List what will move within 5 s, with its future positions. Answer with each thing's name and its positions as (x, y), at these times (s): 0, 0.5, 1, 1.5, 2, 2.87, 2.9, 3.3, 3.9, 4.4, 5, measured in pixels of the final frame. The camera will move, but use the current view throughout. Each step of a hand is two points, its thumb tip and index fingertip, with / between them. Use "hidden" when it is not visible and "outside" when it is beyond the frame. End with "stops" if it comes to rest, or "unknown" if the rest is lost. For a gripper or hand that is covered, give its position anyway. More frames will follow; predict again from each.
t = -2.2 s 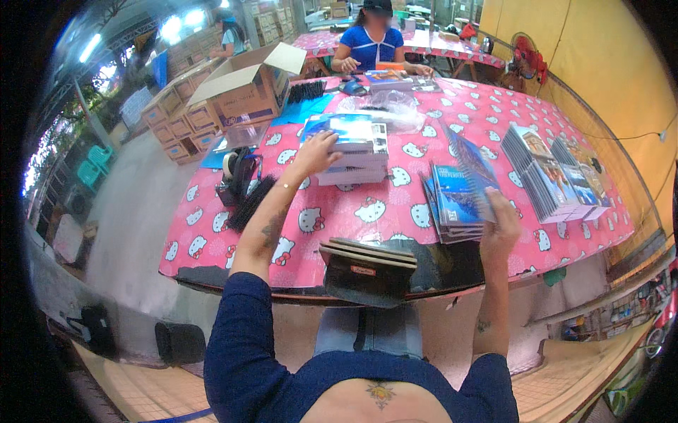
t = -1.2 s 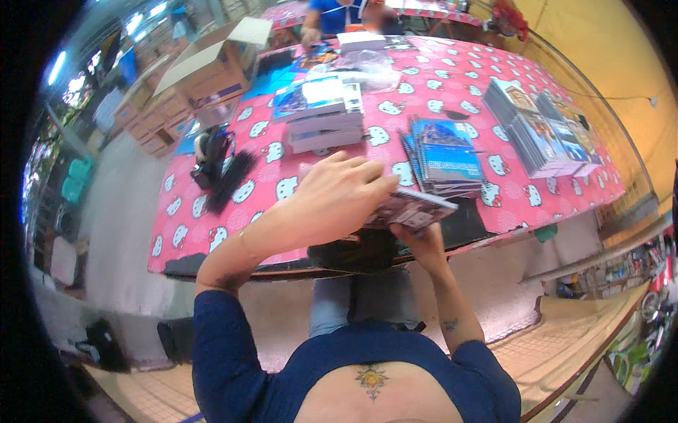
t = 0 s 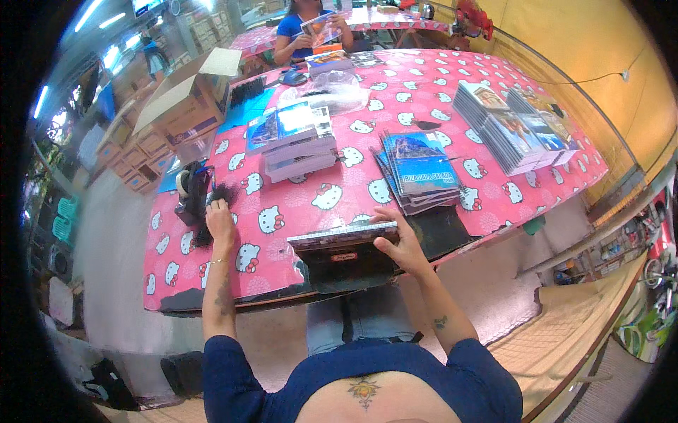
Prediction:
blue-covered calendar booklet: (343, 238) (358, 230) (358, 231) (359, 231) (340, 232) (333, 239) (333, 239) (343, 240) (341, 239) (337, 238) (329, 241)
black spiral binding coil: hidden (263, 217) (267, 251) (264, 242) (267, 238) (286, 237) (284, 237) (299, 238) (313, 238) (327, 234) (323, 237)
left hand: (225, 205)/(222, 204) (268, 224)/(268, 200) (287, 248)/(286, 237) (295, 248)/(288, 235) (323, 261)/(296, 230) (332, 264)/(317, 227) (330, 255)/(312, 218) (351, 288)/(351, 252) (346, 234)/(326, 192) (363, 237)/(346, 193) (370, 237)/(368, 227)
right hand: (372, 241)/(377, 211) (306, 240)/(306, 231) (303, 240)/(303, 233) (303, 244)/(305, 236) (318, 240)/(313, 230) (336, 240)/(330, 225) (335, 240)/(329, 222) (365, 239)/(368, 207) (369, 243)/(362, 231) (367, 244)/(359, 234) (388, 233)/(384, 230)

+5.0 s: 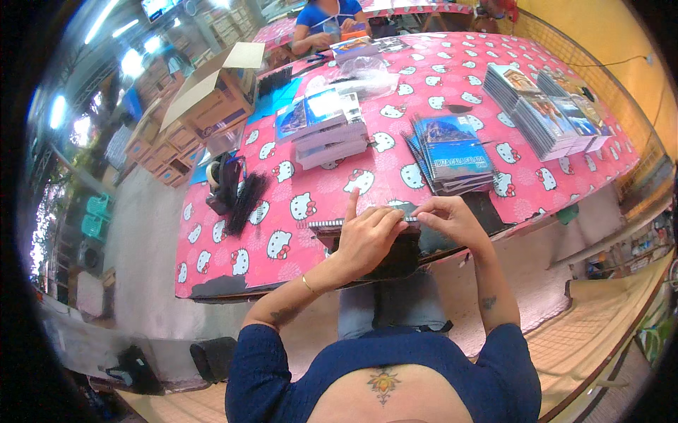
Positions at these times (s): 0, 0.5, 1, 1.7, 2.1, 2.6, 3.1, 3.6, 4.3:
blue-covered calendar booklet: (360, 226) (386, 181) (460, 150) (451, 149) stops
blue-covered calendar booklet: (310, 113) (310, 113) (314, 110) (311, 114) (310, 112) (314, 110) (310, 113) (324, 98) (402, 211)
black spiral binding coil: (355, 222) (361, 168) hidden hidden hidden hidden hidden hidden hidden
left hand: (402, 223)/(401, 213) (364, 190)/(360, 166) (315, 129)/(315, 123) (305, 129)/(309, 125) (304, 125)/(308, 120) (307, 123)/(309, 117) (305, 125)/(306, 122) (302, 101)/(307, 79) (384, 211)/(396, 193)
right hand: (421, 219)/(416, 216) (410, 232)/(424, 200) (472, 152)/(481, 130) (399, 199)/(398, 173) (399, 203)/(397, 181) (349, 120)/(351, 104) (353, 121)/(347, 108) (355, 113)/(363, 74) (411, 228)/(415, 201)

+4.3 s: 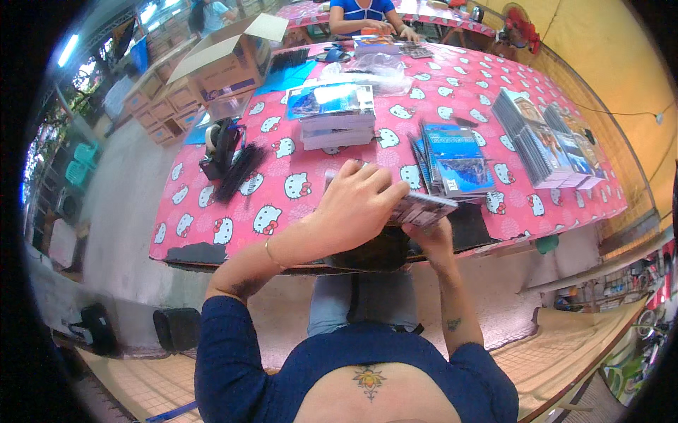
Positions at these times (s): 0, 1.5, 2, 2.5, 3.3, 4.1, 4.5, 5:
blue-covered calendar booklet: (403, 206) (383, 207) (384, 206) (373, 211) (363, 214) (378, 214) (364, 211) (356, 210)
black spiral binding coil: hidden (288, 209) (288, 205) (294, 204) (309, 207) (329, 207) (344, 205) (339, 204)
left hand: (387, 202)/(404, 187) (312, 213)/(308, 201) (316, 207)/(313, 199) (332, 212)/(325, 190) (360, 266)/(352, 227) (376, 253)/(368, 207) (372, 259)/(375, 218) (379, 268)/(385, 225)
right hand: (405, 225)/(413, 201) (329, 205)/(330, 201) (329, 207)/(330, 203) (351, 211)/(349, 203) (374, 216)/(366, 204) (403, 221)/(411, 181) (389, 216)/(396, 201) (387, 222)/(382, 214)

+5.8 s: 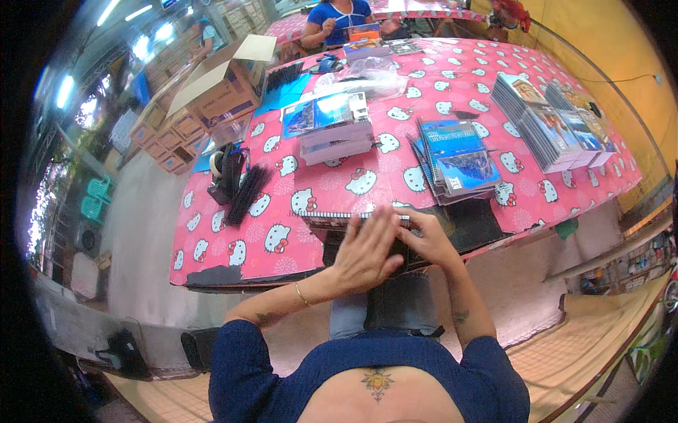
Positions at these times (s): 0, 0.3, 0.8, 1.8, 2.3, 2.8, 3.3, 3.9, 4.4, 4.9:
blue-covered calendar booklet: (352, 222) (352, 223) (351, 224) (353, 224) (354, 224) (355, 223) (353, 223) (437, 130) (460, 151) (460, 151)
black spiral binding coil: (349, 216) (346, 217) (349, 219) (350, 218) (351, 218) (351, 217) (350, 218) (416, 129) hidden hidden
left hand: (401, 253)/(392, 213) (392, 226)/(392, 215) (382, 232)/(388, 216) (394, 230)/(397, 214) (397, 229)/(398, 217) (397, 229)/(399, 220) (397, 231)/(398, 220) (301, 176)/(295, 159) (299, 251)/(292, 241) (313, 256)/(307, 248)
right hand: (395, 231)/(391, 213) (411, 216)/(405, 215) (405, 218)/(408, 216) (409, 229)/(410, 216) (406, 228)/(409, 218) (410, 220)/(409, 218) (407, 216)/(412, 215) (458, 171)/(459, 148) (592, 265)/(598, 264) (528, 246)/(536, 239)

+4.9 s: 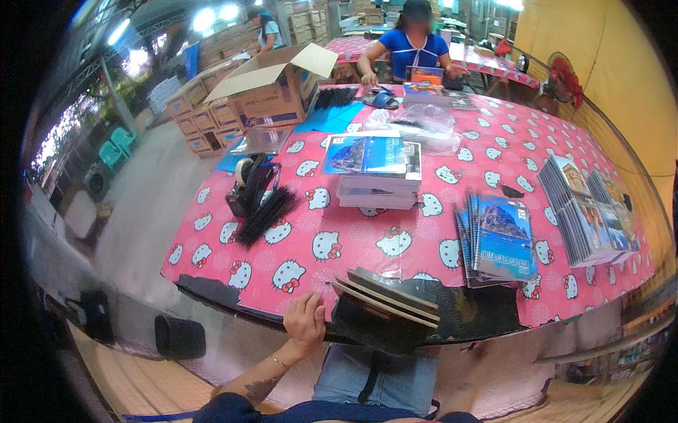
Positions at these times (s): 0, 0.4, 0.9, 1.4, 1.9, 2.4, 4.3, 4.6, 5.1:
blue-covered calendar booklet: (364, 154) (364, 154) (363, 148) (366, 151) (365, 150) (436, 280) (395, 296) (420, 294) (421, 293)
black spiral binding coil: hidden hidden hidden hidden hidden hidden (283, 236) (312, 273) (313, 270)
left hand: (322, 305)/(318, 294) (324, 305)/(320, 298) (371, 179)/(363, 149) (370, 170)/(370, 162) (366, 161)/(365, 158) (433, 264)/(447, 253) (301, 241)/(296, 228) (340, 282)/(339, 266) (339, 274)/(338, 271)
right hand: (537, 339)/(546, 332) (441, 364)/(440, 363) (433, 372)/(431, 368) (416, 324)/(420, 300) (421, 319)/(421, 298) (450, 305)/(463, 284) (381, 307)/(389, 285) (359, 279)/(362, 271) (359, 278)/(363, 272)

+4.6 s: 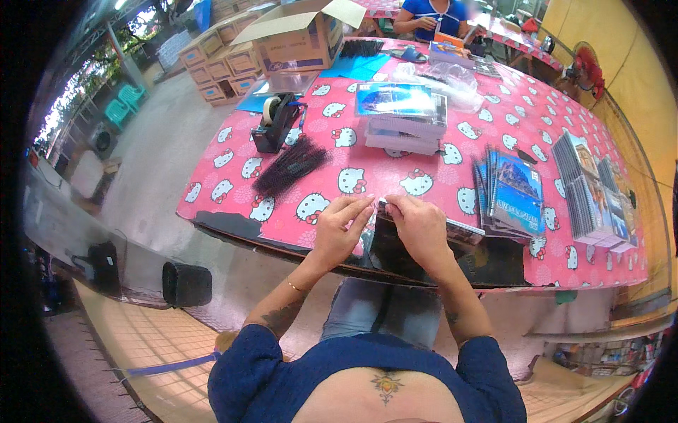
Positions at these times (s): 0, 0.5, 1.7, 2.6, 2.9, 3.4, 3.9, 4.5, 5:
blue-covered calendar booklet: (445, 227) (446, 227) (421, 224) (437, 230) (431, 227) (424, 225) (411, 221) (417, 227) (435, 228)
black spiral binding coil: (343, 201) (342, 200) (358, 197) (381, 207) (384, 206) (408, 210) (417, 214) (418, 217) (427, 215)
left hand: (370, 211)/(371, 195) (367, 205)/(366, 203) (393, 233)/(389, 189) (410, 273)/(428, 241) (426, 223)/(434, 179) (424, 244)/(441, 207) (441, 265)/(459, 224) (458, 240)/(460, 229) (444, 227)/(456, 216)
right hand: (389, 209)/(391, 202) (389, 208)/(392, 203) (429, 225)/(425, 212) (460, 241)/(473, 207) (451, 237)/(462, 217) (442, 244)/(440, 230) (444, 244)/(439, 233) (474, 240)/(469, 234) (464, 253)/(478, 238)

